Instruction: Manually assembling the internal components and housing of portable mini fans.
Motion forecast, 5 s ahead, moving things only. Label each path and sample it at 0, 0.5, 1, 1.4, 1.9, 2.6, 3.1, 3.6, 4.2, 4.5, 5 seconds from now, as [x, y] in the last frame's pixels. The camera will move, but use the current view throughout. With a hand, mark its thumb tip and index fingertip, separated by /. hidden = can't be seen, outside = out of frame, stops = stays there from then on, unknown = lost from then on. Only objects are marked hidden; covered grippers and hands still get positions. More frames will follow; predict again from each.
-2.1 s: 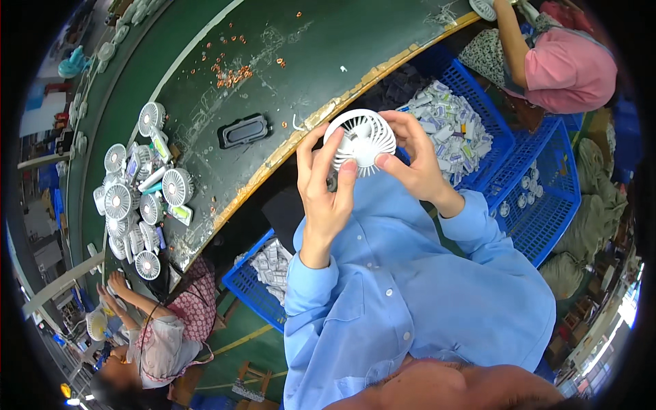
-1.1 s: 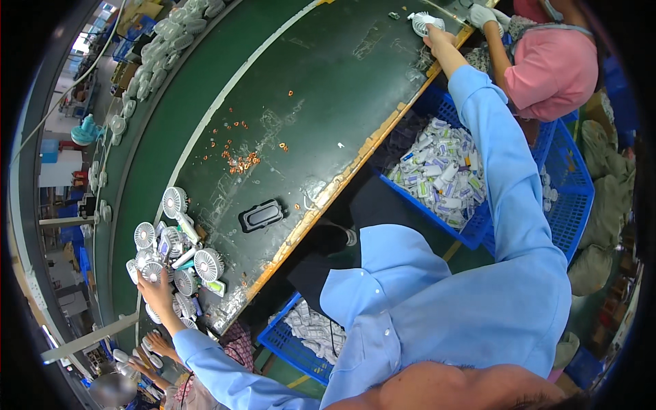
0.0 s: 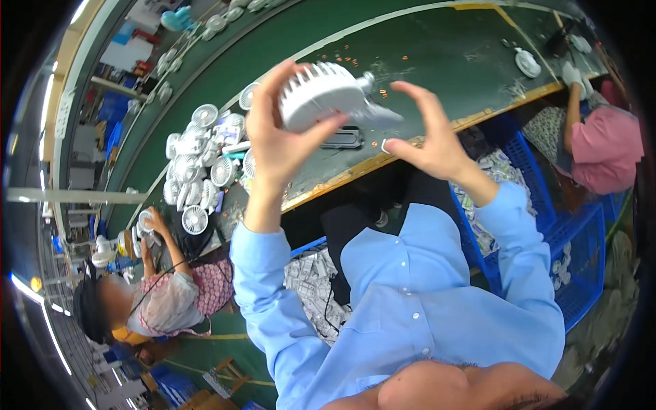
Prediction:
white mini fan head: [320, 96] [377, 173] [382, 218] [428, 223] [411, 231] [412, 210] [396, 224] [420, 194] [466, 92] [492, 54] [494, 50]
fan handle with purple battery: [377, 113] [441, 181] [461, 184] [448, 206] [453, 208] [445, 218] [478, 196] hidden hidden hidden hidden
left hand: [342, 117]/[293, 63] [370, 177]/[359, 161] [389, 223]/[369, 206] [428, 241]/[406, 205] [424, 232]/[420, 216] [422, 234]/[431, 221] [397, 209]/[397, 197] [380, 182]/[379, 163] [264, 177]/[228, 173] [261, 169]/[218, 167] [169, 165]/[189, 141]
right hand: [390, 144]/[400, 88] [451, 170]/[421, 170] [464, 156]/[437, 157] [449, 170]/[431, 186] [439, 224]/[436, 217] [430, 234]/[435, 234] [463, 203]/[468, 204] [430, 215]/[426, 172] [477, 92]/[472, 96] [492, 58]/[494, 61] [457, 126]/[458, 108]

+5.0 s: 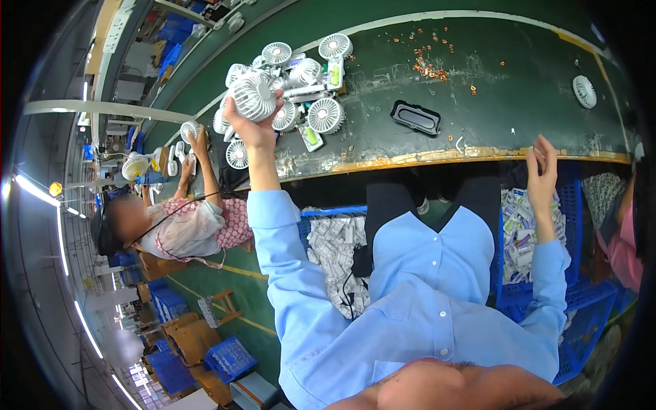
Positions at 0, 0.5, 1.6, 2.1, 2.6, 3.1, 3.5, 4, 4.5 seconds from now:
white mini fan head: [252, 97] [424, 149] [469, 207] [441, 215] [430, 200] [458, 236] [466, 213] [475, 211] [561, 116]
white fan handle with battery: hidden [485, 129] [477, 250] [480, 263] [523, 227] hidden hidden hidden hidden
left hand: [225, 99]/[253, 79] [383, 112]/[453, 126] [460, 239]/[469, 222] [459, 236]/[468, 229] [414, 214]/[415, 206] [413, 214]/[421, 193] [436, 201]/[446, 183] [460, 254]/[443, 177] [318, 117]/[287, 105]
right hand: [531, 154]/[537, 137] [482, 165]/[491, 134] [466, 230]/[456, 240] [466, 241]/[468, 259] [521, 226]/[526, 227] [452, 217]/[443, 202] [462, 225]/[478, 209] [468, 248]/[492, 188] [556, 123]/[578, 119]

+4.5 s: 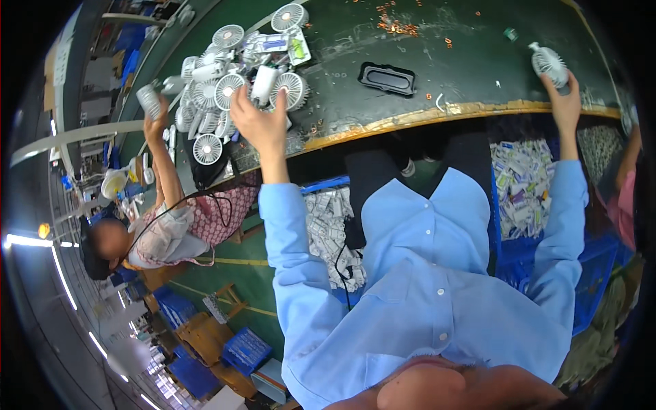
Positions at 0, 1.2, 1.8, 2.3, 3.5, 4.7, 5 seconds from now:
white mini fan head: [549, 67] [575, 57] [575, 57] [575, 57] hidden hidden hidden
white mini fan head: hidden [266, 15] outside [455, 91] [454, 168] [500, 130] [542, 83]
fan handle with green battery: hidden outside outside [476, 166] [493, 237] hidden hidden
left hand: [281, 93]/[245, 87] [271, 21]/[259, 18] outside [390, 40]/[421, 50] [463, 212]/[471, 198] [448, 187]/[429, 154] [385, 144]/[380, 131]
right hand: [544, 75]/[567, 71] [525, 143]/[532, 127] [522, 142]/[529, 125] [485, 138]/[481, 134] [480, 212]/[476, 230] [502, 152]/[510, 126] [537, 95]/[551, 86]

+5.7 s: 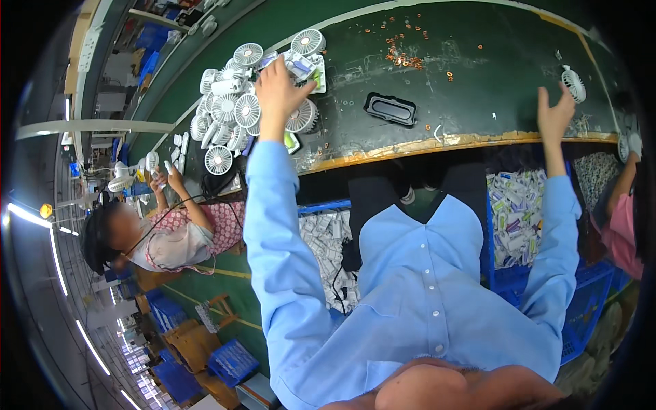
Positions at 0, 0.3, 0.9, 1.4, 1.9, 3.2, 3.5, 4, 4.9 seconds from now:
white mini fan head: hidden hidden [251, 103] [451, 125] [443, 184] hidden [455, 236] [433, 192] [458, 174]
fan handle with purple battery: [299, 67] [287, 64] [270, 66] [481, 101] [485, 198] [492, 256] hidden hidden hidden
left hand: [310, 83]/[281, 59] [264, 54]/[263, 54] [245, 59]/[243, 57] [440, 59]/[449, 52] [479, 191]/[484, 161] [465, 243]/[473, 236] [448, 242]/[449, 237] [382, 171]/[378, 154] [436, 167]/[438, 197]
right hand: [543, 87]/[561, 81] [515, 167]/[527, 153] [510, 203]/[515, 192] [531, 135]/[539, 106] [491, 179]/[489, 192] [478, 241]/[480, 250] [494, 261]/[497, 267] [472, 230]/[493, 190] [478, 173]/[475, 158]

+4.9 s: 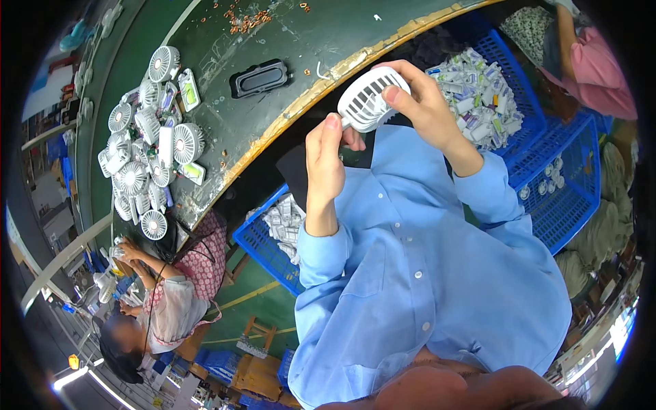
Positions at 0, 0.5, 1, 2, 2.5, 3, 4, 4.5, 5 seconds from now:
white mini fan head: [373, 98] [350, 84] [327, 87] outside outside outside hidden hidden hidden
white mini fan head: [148, 125] [148, 125] [148, 125] [148, 116] [73, 151] [190, 238] [325, 142] [322, 172] [347, 217]
fan handle with purple battery: hidden hidden hidden hidden [98, 121] [156, 122] [413, 174] [432, 189] [480, 199]
left hand: [329, 114]/[354, 141] [306, 114]/[337, 138] [288, 126]/[318, 145] [162, 111]/[137, 125] [82, 134]/[71, 139] [221, 210]/[220, 111] [336, 146]/[307, 121] [399, 159]/[398, 155] [370, 182]/[372, 178]
right hand: [383, 91]/[373, 75] [380, 100]/[374, 63] [362, 99]/[350, 65] outside [417, 39]/[411, 13] [299, 122]/[298, 102] [395, 122]/[399, 134] [407, 150]/[415, 160] [475, 178]/[477, 182]

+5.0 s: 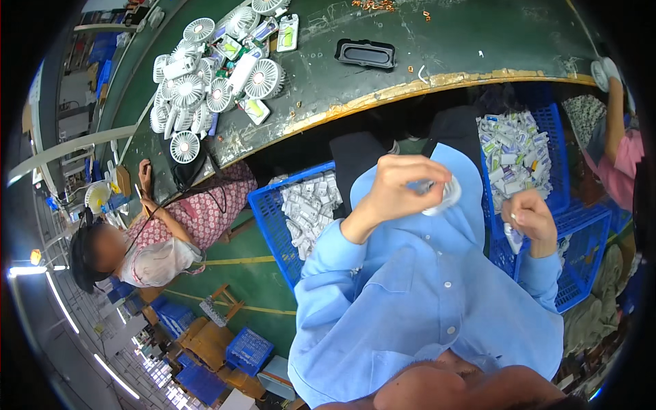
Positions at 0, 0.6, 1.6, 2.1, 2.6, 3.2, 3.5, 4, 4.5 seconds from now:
white mini fan head: [442, 195] [474, 115] [560, 27] [563, 27] [563, 27] hidden hidden hidden hidden
white mini fan head: [187, 90] [187, 90] [187, 90] [196, 82] [471, 96] [428, 145] [453, 129] [420, 154] [436, 156]
fan handle with purple battery: [243, 72] [243, 72] [245, 70] [149, 57] [440, 26] [473, 199] [488, 203] [489, 232] [502, 242]
left hand: [439, 183]/[445, 180] [338, 90]/[336, 76] [259, 79]/[231, 68] [160, 51]/[164, 57] [445, 44]/[413, 16] [452, 228]/[458, 234] [453, 172]/[440, 135] [443, 185]/[452, 176] [457, 201]/[461, 198]
right hand: [517, 216]/[515, 221] [449, 141]/[440, 98] [538, 28]/[560, 29] [525, 92]/[534, 78] [522, 60]/[494, 60] [458, 166]/[466, 180] [463, 148]/[479, 178] [454, 181]/[453, 197] [469, 203]/[479, 220]

